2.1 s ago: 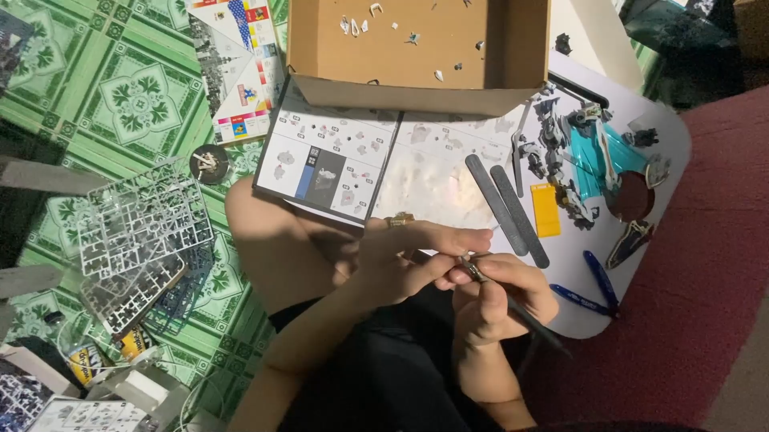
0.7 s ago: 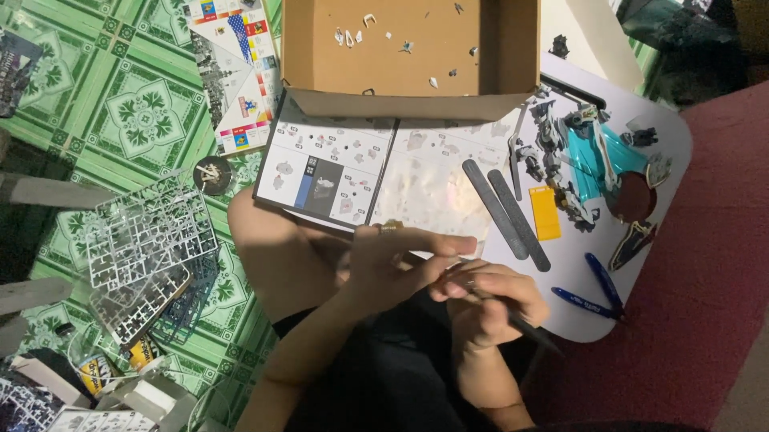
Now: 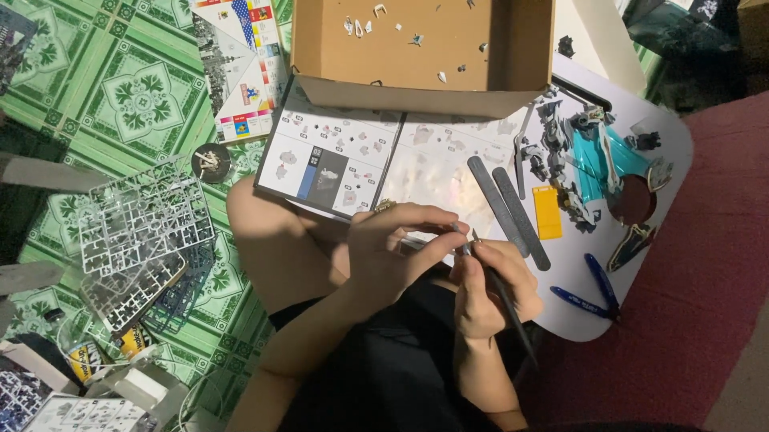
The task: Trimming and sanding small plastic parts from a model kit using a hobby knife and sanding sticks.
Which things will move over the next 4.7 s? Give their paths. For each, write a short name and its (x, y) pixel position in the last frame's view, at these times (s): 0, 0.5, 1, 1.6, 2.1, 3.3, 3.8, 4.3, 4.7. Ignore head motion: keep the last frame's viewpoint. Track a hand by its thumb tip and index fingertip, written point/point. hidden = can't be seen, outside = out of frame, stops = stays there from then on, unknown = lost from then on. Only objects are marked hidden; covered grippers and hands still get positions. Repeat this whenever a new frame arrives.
black-handled hobby knife: (505, 302) (489, 295) (483, 229) (462, 201) stops
black sanding stick: (520, 217) (520, 217) (520, 217) (520, 195) (467, 216) (443, 244) (454, 267) (493, 265) (512, 227)
white plastic model sword with dark hilt: (423, 244) (435, 239) (422, 231) (393, 247) (390, 232) (407, 250) (412, 244) (418, 265) (406, 267)
left hand: (465, 238)/(455, 216) (432, 229)/(418, 217) (380, 207)/(370, 202) (391, 213)/(391, 203) (413, 222)/(412, 213) (429, 235)/(432, 230) (428, 241)/(432, 229) (443, 259)/(445, 253) (432, 262)/(437, 259)
right hand: (461, 256)/(474, 249) (443, 245)/(446, 243) (476, 184)/(469, 164) (513, 191)/(521, 186) (475, 210)/(475, 195) (438, 248)/(441, 212) (447, 262)/(463, 237) (462, 260)/(461, 240) (490, 211)/(495, 205)

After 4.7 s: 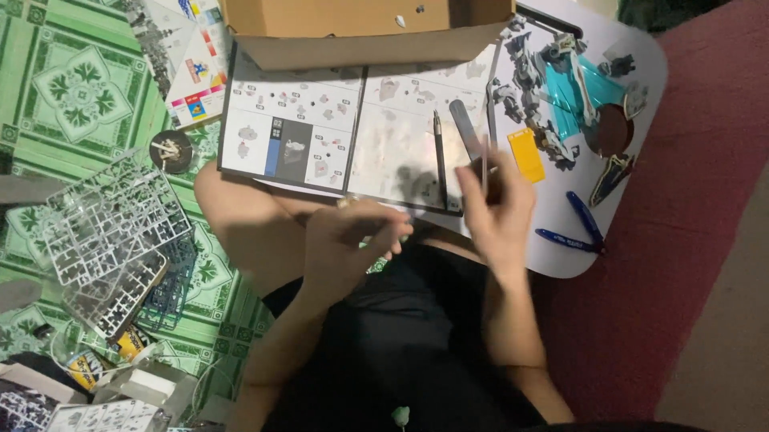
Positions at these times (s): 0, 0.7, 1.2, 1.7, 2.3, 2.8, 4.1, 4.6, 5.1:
black sanding stick: (485, 180) (530, 168) (519, 177) stops
gray sanding stick: (471, 144) (478, 143) (414, 216) (434, 208) (422, 184) (477, 170) (481, 186) stops
white plastic model sword with dark hilt: (379, 235) (377, 234) (371, 215) (359, 212) (377, 216) (374, 205) (449, 234) (443, 242) (429, 248)
left hand: (406, 227)/(411, 223) (394, 241)/(391, 227) (394, 206)/(389, 195) (384, 201)/(381, 190) (398, 211)/(399, 206) (410, 202)/(399, 167) (403, 231)/(399, 221) (423, 258)/(422, 230) (423, 255)/(422, 237)
right hand: (461, 166)/(466, 159) (474, 152)/(484, 143) (420, 235)/(417, 201) (433, 226)/(439, 186) (418, 210)/(425, 173) (472, 183)/(479, 157) (467, 239)/(459, 237) (468, 244)/(460, 239) (473, 245)/(462, 240)

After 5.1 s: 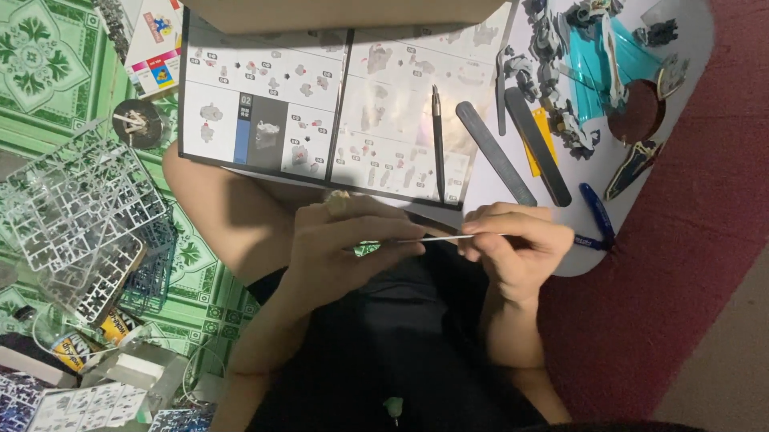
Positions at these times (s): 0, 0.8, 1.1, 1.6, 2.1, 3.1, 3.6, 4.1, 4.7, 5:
black-handled hobby knife: (439, 143) (498, 226) (523, 262) (486, 291) (485, 292) (492, 286) (488, 286) (494, 290) (487, 292) (482, 292)
white plastic model sword with dark hilt: (429, 239) (368, 232) (376, 240) (408, 253) (415, 253) (421, 256) (422, 259) (412, 254) (422, 249) (419, 248)
left hand: (421, 247)/(420, 230) (363, 248)/(359, 240) (369, 254)/(362, 252) (384, 268)/(380, 256) (388, 268)/(382, 261) (389, 279)/(389, 266) (407, 293)/(387, 269) (388, 269)/(384, 250) (397, 265)/(390, 243) (396, 269)/(392, 246)
right hand: (481, 237)/(468, 227) (451, 149)/(432, 136) (554, 243)/(556, 214) (480, 282)/(467, 266) (464, 286)/(461, 268) (472, 279)/(463, 264) (471, 285)/(464, 264) (481, 291)/(471, 269) (463, 279)/(469, 252) (452, 281)/(460, 250)

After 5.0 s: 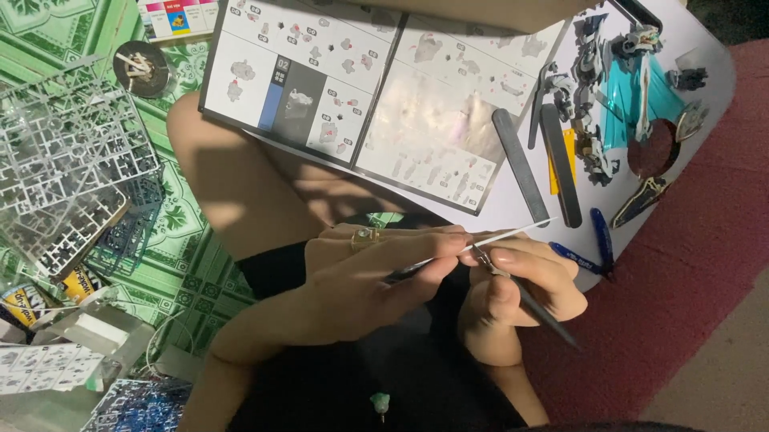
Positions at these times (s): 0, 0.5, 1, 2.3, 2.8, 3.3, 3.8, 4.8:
black-handled hobby knife: (526, 299) (520, 296) (516, 293) (575, 280) (483, 202) (451, 139) stops
black sanding stick: (560, 166) (560, 166) (560, 166) (560, 166) (560, 166) (560, 166) (560, 166) (520, 239)
white plastic model sword with dark hilt: (469, 247) (469, 242) (470, 238) (466, 264) (382, 211) (395, 173) (416, 161) (444, 201)
left hand: (449, 265)/(452, 241) (449, 261)/(454, 238) (450, 262)/(449, 240) (369, 226)/(396, 228) (370, 224)/(377, 216) (386, 184)/(403, 164) (416, 175)/(415, 171) (431, 221)/(442, 201)
right hand: (494, 285)/(501, 253) (490, 272)/(500, 254) (486, 271)/(493, 250) (530, 273)/(536, 274) (484, 163)/(478, 142) (538, 318)/(546, 310) (709, 325)/(701, 321) (507, 255)/(539, 234)

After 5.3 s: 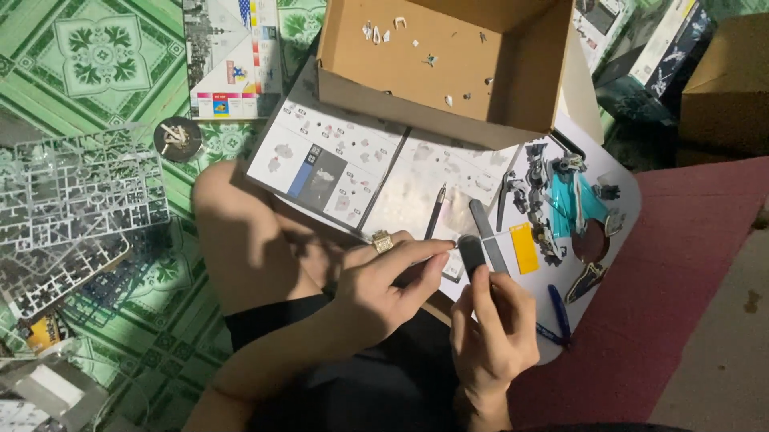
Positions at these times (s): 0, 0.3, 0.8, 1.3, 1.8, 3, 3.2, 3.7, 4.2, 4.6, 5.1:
black sanding stick: (478, 276) (486, 272) (483, 264) (470, 265) (490, 274) (484, 274) (483, 275) (471, 283) (478, 281) (476, 287) (514, 281)
white plastic model sword with dark hilt: (454, 245) (457, 249) (459, 243) (456, 242) (457, 238) (456, 250) (454, 252) (460, 253) (456, 259) (457, 265) (458, 275)
left hand: (440, 264)/(450, 245) (445, 263)/(454, 243) (444, 260)/(453, 240) (443, 259)/(452, 239) (442, 253)/(453, 236) (445, 269)/(451, 256) (444, 268)/(450, 257) (445, 273)/(450, 261) (442, 278)/(450, 266) (442, 282)/(450, 269) (449, 285)/(452, 278)
right hand: (467, 297)/(482, 270) (466, 296)/(485, 266) (466, 286)/(482, 263) (458, 285)/(478, 260) (480, 286)/(498, 265) (459, 292)/(479, 273) (457, 295)/(479, 274) (463, 296)/(478, 278) (462, 294)/(479, 277) (461, 297)/(479, 279) (487, 285)/(494, 265)

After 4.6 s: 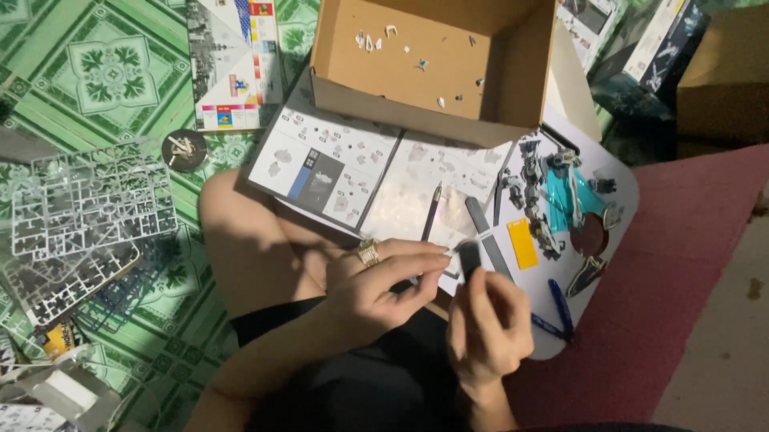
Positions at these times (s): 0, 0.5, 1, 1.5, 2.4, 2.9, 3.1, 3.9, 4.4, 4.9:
black sanding stick: (473, 278) (512, 272) (520, 258) (590, 236) (491, 259) (482, 262) (472, 262) (476, 259) (471, 259) (484, 261)
left hand: (436, 270)/(442, 256) (442, 272)/(444, 264) (442, 268)/(447, 266) (430, 260)/(432, 251) (436, 261)/(438, 243) (439, 260)/(444, 238) (438, 261)/(447, 239) (444, 258)/(455, 246) stops
right hand: (458, 287)/(474, 268) (482, 275)/(489, 255) (478, 249)/(474, 256) (547, 279)/(543, 238) (478, 274)/(494, 240) (474, 265)/(486, 251) (467, 262)/(477, 252) (479, 253)/(473, 251) (477, 252)/(472, 252) (479, 255)/(478, 249)

